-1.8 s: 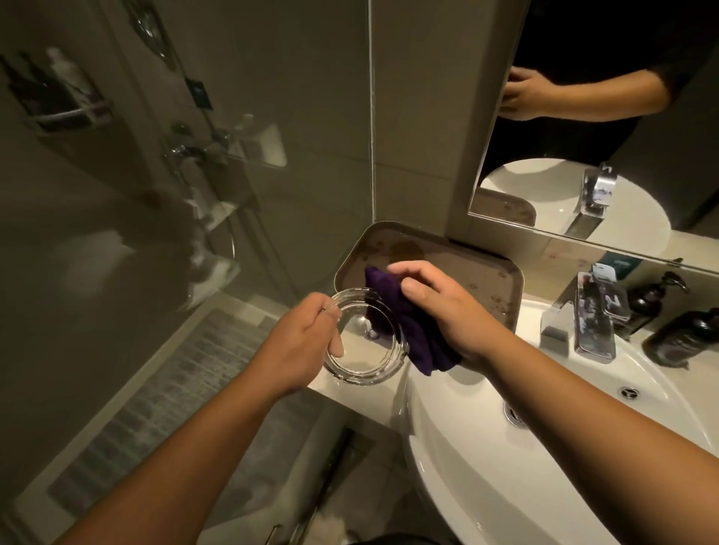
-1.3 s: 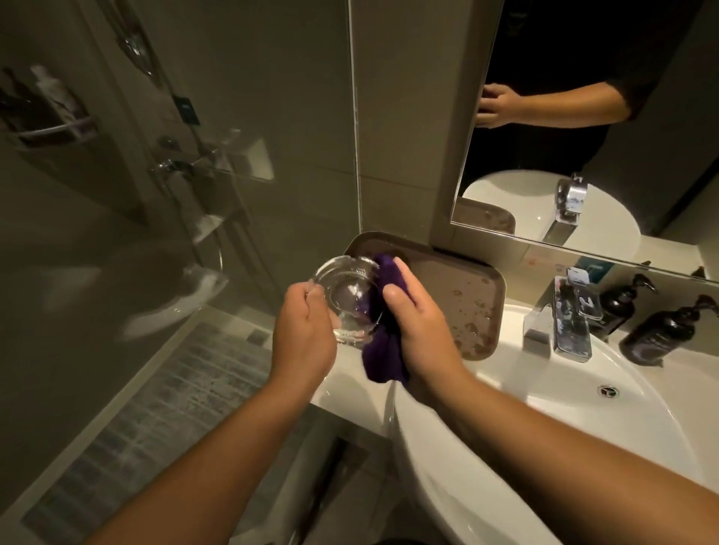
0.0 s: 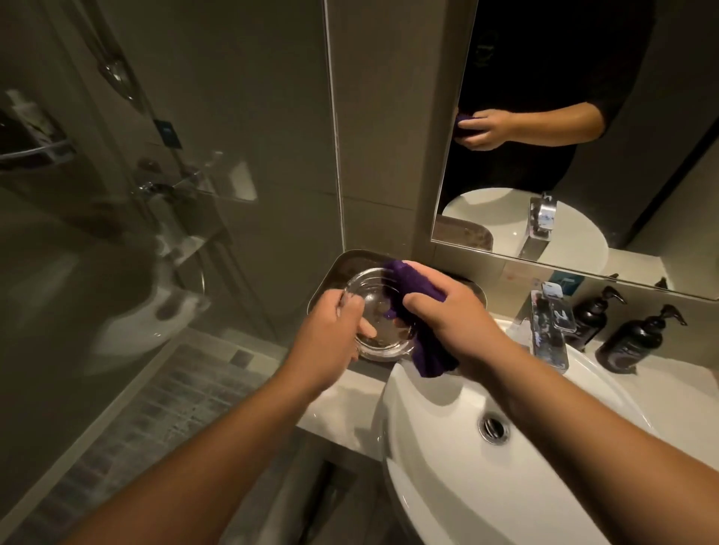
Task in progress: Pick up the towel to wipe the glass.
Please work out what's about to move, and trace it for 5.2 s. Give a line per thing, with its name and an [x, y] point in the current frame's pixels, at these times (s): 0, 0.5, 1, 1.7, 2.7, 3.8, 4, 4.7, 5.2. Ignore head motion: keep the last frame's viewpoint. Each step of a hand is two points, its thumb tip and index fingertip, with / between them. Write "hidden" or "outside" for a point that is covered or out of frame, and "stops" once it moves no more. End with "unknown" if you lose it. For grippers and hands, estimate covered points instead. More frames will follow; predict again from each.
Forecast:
clear round glass dish: [379, 315] [383, 313] [397, 318] [392, 302] [403, 304] [404, 287] [416, 297] [388, 319] [352, 370]
purple towel: [421, 320] [424, 311] [435, 318] [418, 323] [428, 325] [438, 299] [452, 278] [410, 342] [406, 383]
left hand: [357, 295]/[365, 309] [353, 281]/[364, 307] [373, 289]/[385, 307] [356, 281]/[376, 297] [371, 288]/[386, 302] [379, 274]/[392, 288] [393, 258]/[405, 276] [357, 297]/[371, 315] [324, 344]/[337, 361]
right hand: [405, 302]/[389, 266] [405, 289]/[386, 257] [415, 302]/[398, 269] [416, 308]/[412, 273] [425, 312]/[424, 276] [433, 287]/[421, 253] [436, 269]/[412, 234] [408, 324]/[402, 298] [370, 362]/[376, 359]

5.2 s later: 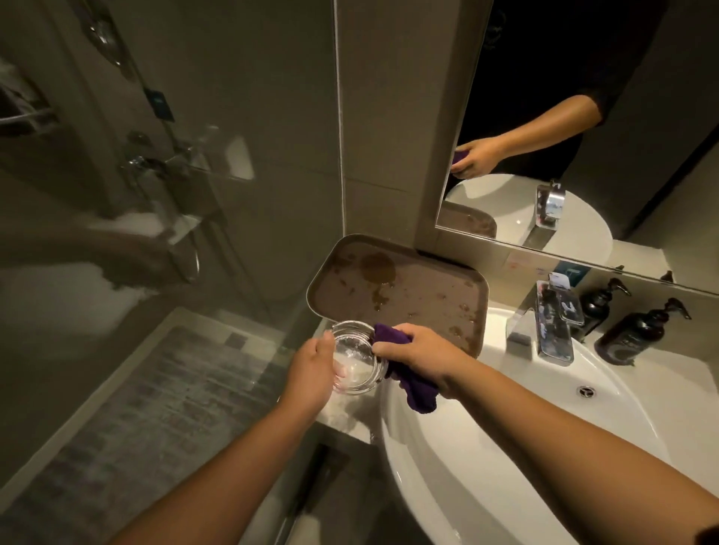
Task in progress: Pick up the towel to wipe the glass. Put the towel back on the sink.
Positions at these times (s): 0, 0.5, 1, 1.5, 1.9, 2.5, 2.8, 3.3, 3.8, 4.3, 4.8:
clear round glass dish: [354, 357] [329, 376] [325, 380] stops
purple towel: [409, 372] [375, 379] [350, 361] [370, 380] [430, 391] [503, 458] [543, 538] outside [487, 538] outside outside
left hand: [326, 330]/[338, 348] [303, 361]/[308, 383] [301, 373]/[294, 377] [303, 374]/[294, 372] [376, 365]/[375, 333] [518, 461]/[522, 460] outside outside outside outside outside/[503, 535]
right hand: [373, 350]/[379, 347] [345, 366]/[352, 358] [348, 363]/[349, 352] [341, 369]/[352, 347] [391, 365]/[370, 372] [607, 479]/[558, 516] outside outside outside outside outside

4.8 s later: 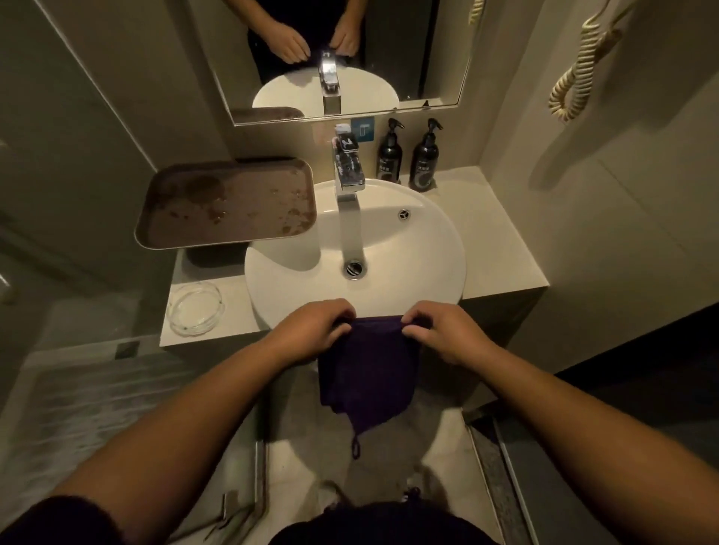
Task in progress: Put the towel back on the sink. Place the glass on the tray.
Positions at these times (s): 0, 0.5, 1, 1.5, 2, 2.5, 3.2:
clear round glass dish: [195, 309] [195, 309] [195, 309] [195, 309] [195, 307] [174, 294] [187, 171]
purple towel: [370, 371] [378, 357] [361, 352] [388, 356] [388, 356] [388, 356] hidden
left hand: [351, 326]/[355, 318] [370, 368]/[360, 341] [320, 360]/[310, 323] [201, 334]/[160, 311] [205, 324]/[162, 306] [184, 319]/[140, 294] [191, 194]/[159, 163]
right hand: [403, 330]/[399, 326] [384, 366]/[384, 335] [338, 350]/[342, 314] [212, 317]/[205, 288] [218, 316]/[191, 279] [195, 308]/[162, 275] [206, 190]/[189, 156]

